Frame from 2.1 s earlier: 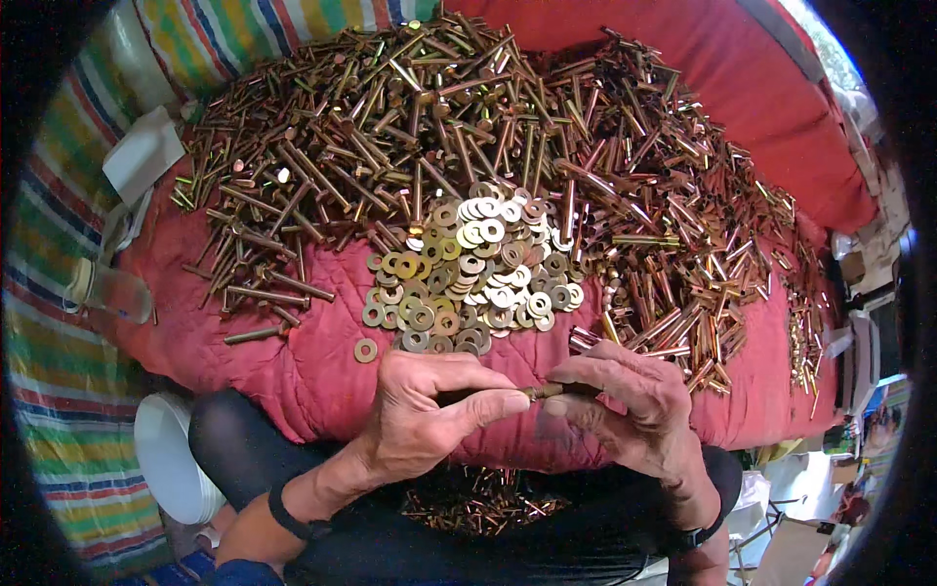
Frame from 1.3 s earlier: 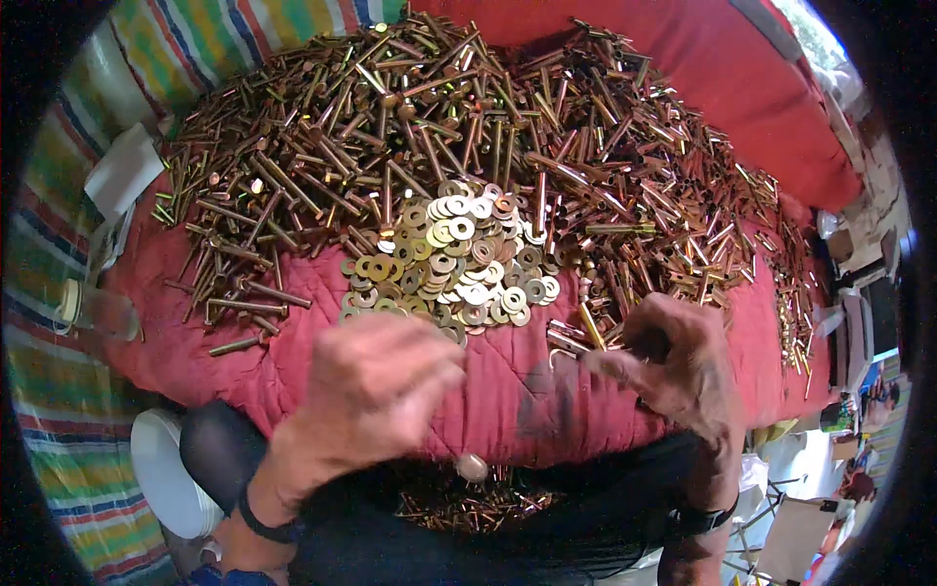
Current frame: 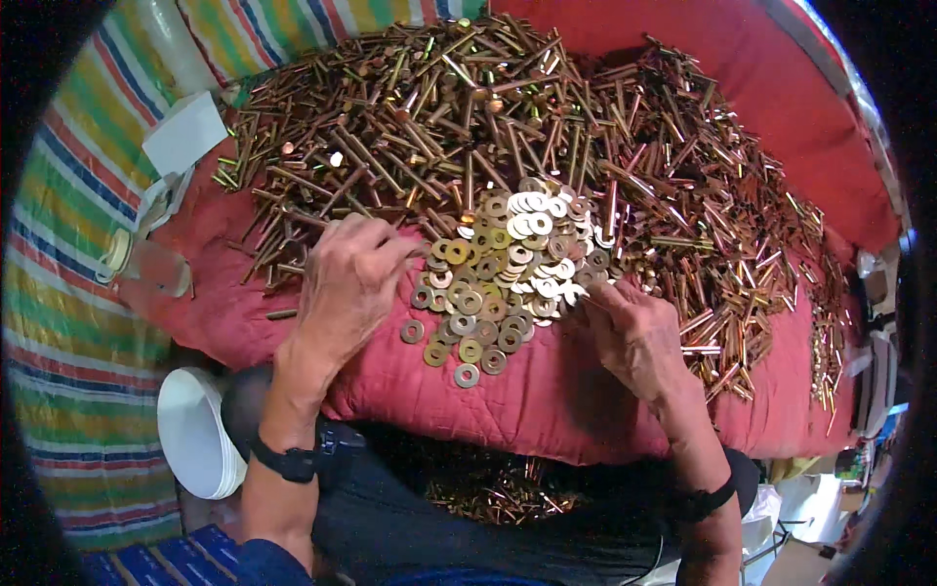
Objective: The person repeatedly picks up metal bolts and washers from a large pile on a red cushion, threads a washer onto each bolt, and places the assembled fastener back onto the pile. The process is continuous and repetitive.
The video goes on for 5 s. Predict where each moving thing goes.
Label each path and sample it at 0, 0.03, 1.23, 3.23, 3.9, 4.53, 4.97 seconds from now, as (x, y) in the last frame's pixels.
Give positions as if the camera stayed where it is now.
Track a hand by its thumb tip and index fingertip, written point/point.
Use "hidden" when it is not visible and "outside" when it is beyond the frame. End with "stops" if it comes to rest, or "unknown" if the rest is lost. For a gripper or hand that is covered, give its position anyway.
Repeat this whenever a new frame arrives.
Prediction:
long brass bolt: (403, 252) (409, 252) (534, 343) (546, 356) (523, 381) (563, 397) (557, 391)
flat brass washer: hidden hidden (586, 317) (553, 354) (546, 380) hidden hidden
brass sleeve tube: hidden hidden (605, 299) (658, 320) (583, 378) (550, 398) (543, 392)
left hand: (405, 263)/(409, 246) (414, 261)/(418, 242) (530, 345)/(543, 342) (539, 363)/(542, 351) (535, 391)/(535, 374) (557, 392)/(562, 392) (550, 392)/(554, 393)
right hand: (601, 314)/(583, 287) (601, 314)/(585, 289) (605, 319)/(594, 298) (624, 325)/(613, 306) (591, 399)/(581, 356) (655, 333)/(656, 316) (674, 330)/(674, 322)

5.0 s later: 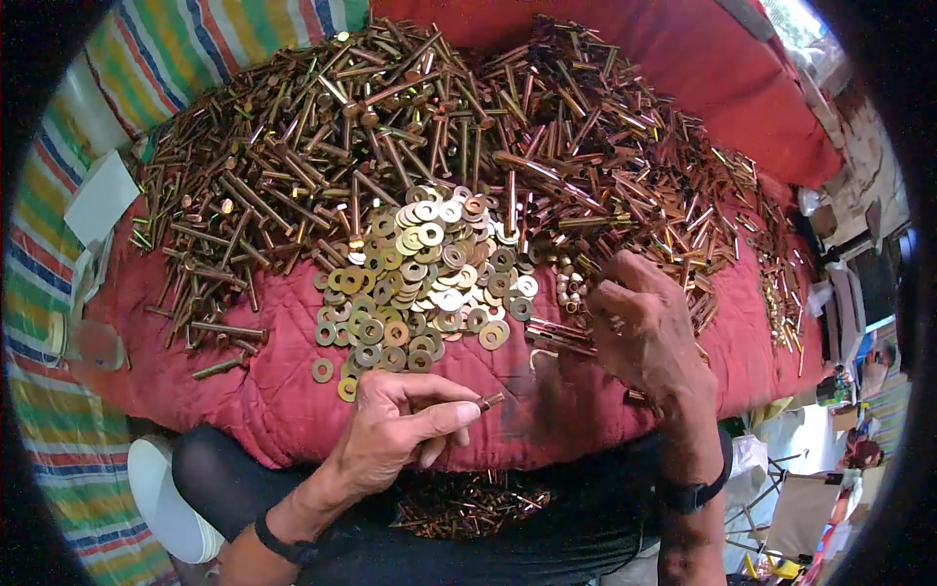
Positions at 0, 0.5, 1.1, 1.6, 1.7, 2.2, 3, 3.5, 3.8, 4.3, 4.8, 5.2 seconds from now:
long brass bolt: (480, 406) (484, 399) (466, 381) (461, 382) (464, 386) (446, 421) (457, 400) (460, 405) (464, 410) (478, 493) hidden hidden
brass sleeve tube: (466, 410) (469, 405) (452, 386) (451, 386) (453, 390) (439, 426) (447, 401) (451, 406) (454, 411) hidden hidden hidden
small brass cone nut: hidden (569, 277) (537, 332) (514, 372) (511, 380) (508, 402) (512, 386) (512, 391) (511, 403) hidden hidden hidden
long brass bolt: (230, 331) (230, 331) (230, 331) (230, 331) (230, 331) (230, 331) (230, 331) (230, 331) (230, 331) (230, 331) (251, 333) (266, 334)
left hand: (471, 409)/(479, 407) (474, 408)/(480, 404) (457, 389)/(469, 383) (456, 383)/(468, 385) (458, 388)/(468, 395) (461, 401)/(471, 424) (476, 407)/(477, 398) (481, 408)/(481, 405) (478, 413)/(480, 411) (390, 368)/(397, 355) (266, 324)/(278, 293) (253, 338)/(266, 317)
right hand: (604, 314)/(601, 307) (571, 312)/(579, 303) (538, 333)/(532, 323) (517, 386)/(510, 360) (516, 398)/(511, 364) (520, 421)/(507, 390) (524, 403)/(524, 362) (524, 395)/(528, 383) (508, 420)/(515, 391) (611, 372)/(612, 336) (572, 340)/(565, 312) (580, 311)/(580, 299)

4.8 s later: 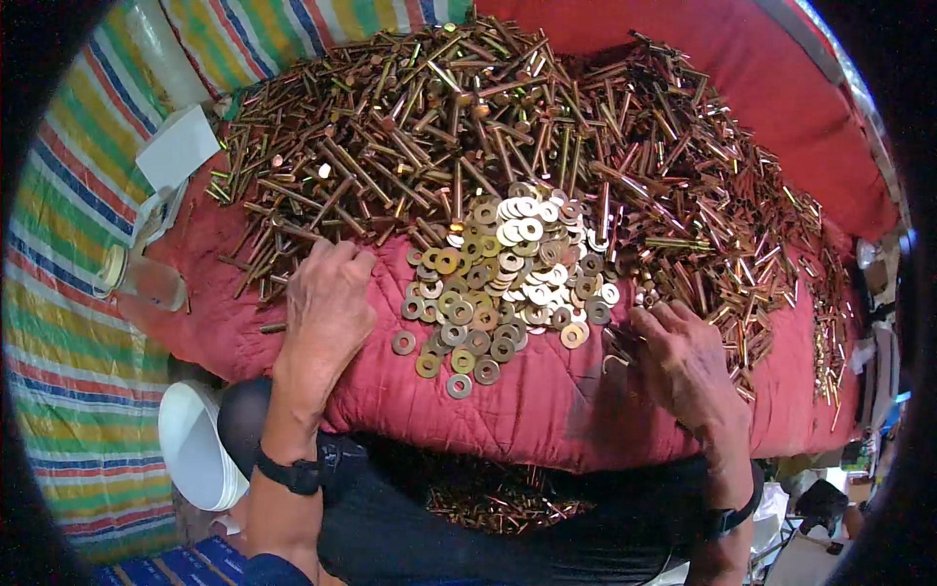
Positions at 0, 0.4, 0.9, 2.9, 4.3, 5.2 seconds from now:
long brass bolt: (332, 296) (344, 300) (367, 278) (582, 384) (545, 382) (531, 400)
flat brass washer: hidden hidden (594, 314) (603, 382) hidden hidden
brass sleeve tube: hidden (663, 310) (583, 347) (651, 343) (533, 385) (522, 406)
small brass cone nut: hidden hidden hidden hidden (642, 279) (582, 396)
left hand: (346, 290)/(363, 262) (329, 302)/(347, 284) (370, 291)/(379, 271) (552, 391)/(554, 389) (528, 385)/(543, 377) (533, 392)/(536, 405)
right hand: (639, 353)/(638, 325) (654, 325)/(656, 313) (576, 355)/(586, 340) (706, 291)/(669, 309) (637, 321)/(640, 301) (584, 421)/(584, 390)

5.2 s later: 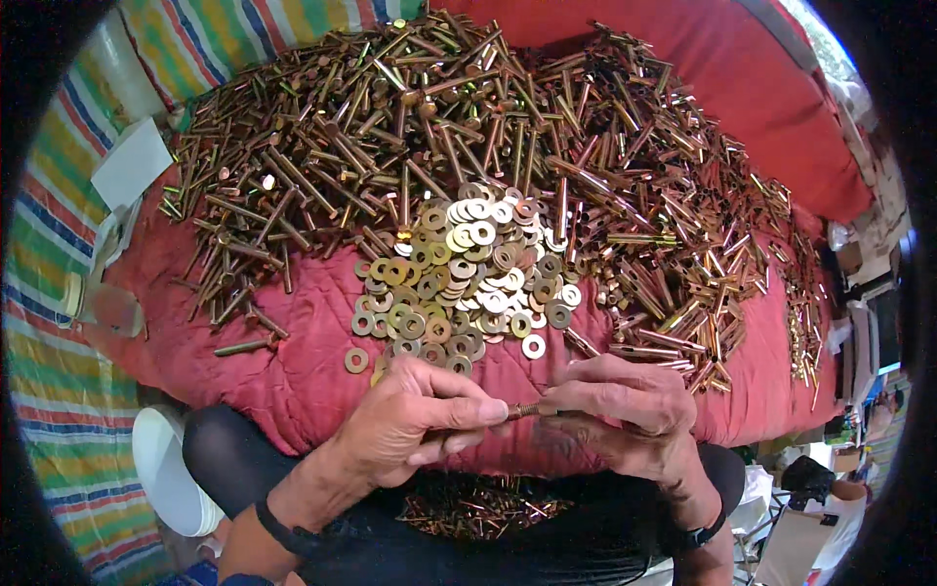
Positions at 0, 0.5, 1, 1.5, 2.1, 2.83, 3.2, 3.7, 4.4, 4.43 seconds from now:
long brass bolt: (490, 419) (494, 419) (513, 415) (490, 407) (485, 408) hidden hidden hidden hidden hidden
brass sleeve tube: (483, 420) (487, 422) (504, 418) (480, 409) (476, 408) hidden hidden hidden hidden hidden
long brass bolt: hidden hidden hidden hidden hidden hidden hidden (278, 327) (249, 308) (243, 308)
left hand: (494, 406)/(498, 418) (516, 431)/(511, 405) (515, 431)/(510, 404) (511, 415)/(510, 402) (508, 418)/(507, 408) (281, 324)/(297, 301) (268, 332)/(275, 304) (269, 324)/(279, 311) (247, 314)/(247, 295) (241, 307)/(244, 289)
right hand: (551, 433)/(547, 402) (556, 420)/(553, 389) (601, 355)/(587, 416) (553, 414)/(554, 391) (546, 428)/(547, 388) (638, 307)/(648, 281) (649, 295)/(645, 273) (637, 326)/(615, 317) (564, 324)/(574, 315) (566, 324)/(574, 315)

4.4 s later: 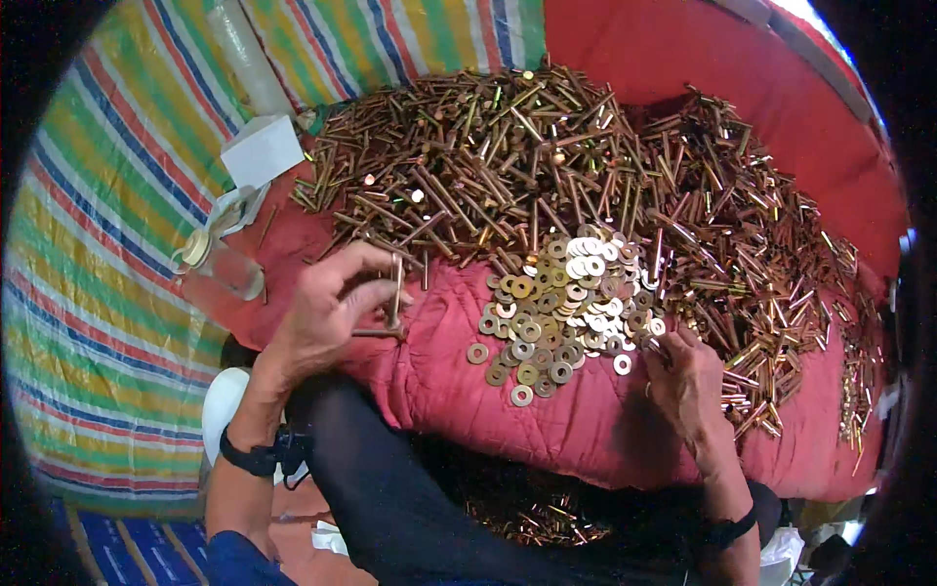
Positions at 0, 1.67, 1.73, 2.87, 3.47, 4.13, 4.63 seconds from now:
long brass bolt: (395, 290) (596, 401) (590, 400) (603, 399) (568, 412) (597, 379) (580, 424)
flat brass washer: (654, 341) (620, 394) (623, 391) (620, 394) (535, 423) (565, 415) hidden
brass sleeve tube: hidden (631, 405) (653, 404) (676, 366) (576, 410) (605, 368) (583, 423)
left hand: (396, 289)/(399, 276) (600, 413)/(603, 392) (601, 411)/(603, 390) (593, 403)/(593, 392) (585, 380)/(594, 361) (597, 385)/(604, 367) (579, 424)/(595, 401)
right hand: (648, 354)/(657, 347) (622, 413)/(634, 394) (633, 396)/(643, 387) (688, 344)/(678, 338) (602, 397)/(605, 366) (681, 345)/(684, 331) (680, 348)/(681, 336)

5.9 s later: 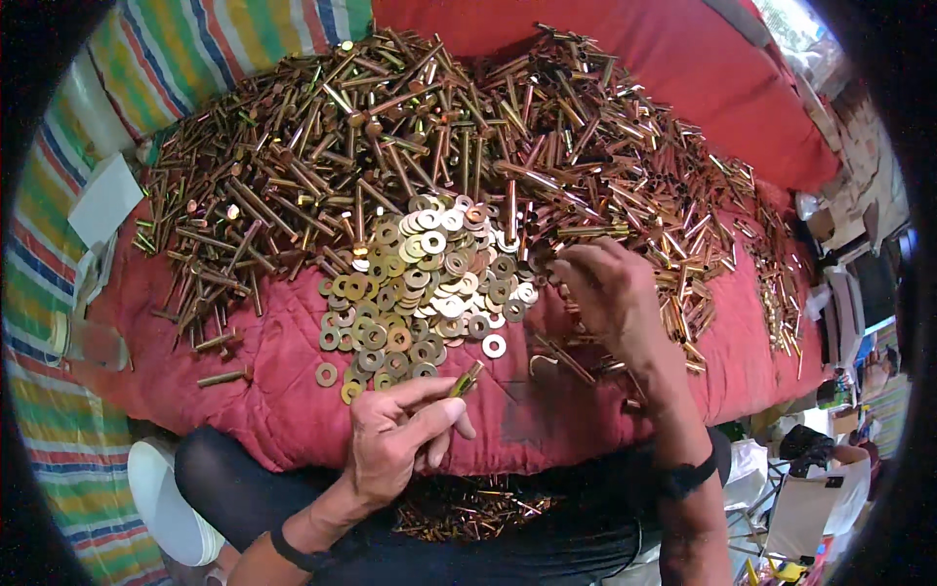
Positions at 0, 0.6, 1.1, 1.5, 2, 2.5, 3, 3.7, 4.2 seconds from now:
long brass bolt: (457, 391) (462, 389) (459, 406) (457, 409) (458, 422) (455, 404) (456, 410) (468, 489) hidden
brass sleeve tube: (460, 387) (466, 386) (466, 403) (466, 406) (466, 420) (465, 402) (466, 409) hidden hidden
small brass cone nut: (553, 268) (524, 343) (498, 385) (505, 392) (509, 407) (501, 388) (507, 395) hidden hidden
left hand: (451, 407)/(466, 386) (452, 396)/(458, 384) (452, 402)/(465, 411) (462, 414)/(461, 405) (472, 428)/(469, 410) (458, 410)/(463, 403) (467, 413)/(472, 412) (460, 436)/(474, 424) (241, 306)/(246, 270)
right hand: (557, 273)/(564, 263) (526, 352)/(521, 338) (509, 399)/(502, 370) (511, 413)/(505, 382) (503, 406)/(518, 401) (512, 405)/(522, 371) (516, 402)/(517, 378) (601, 333)/(603, 306) (611, 285)/(619, 273)

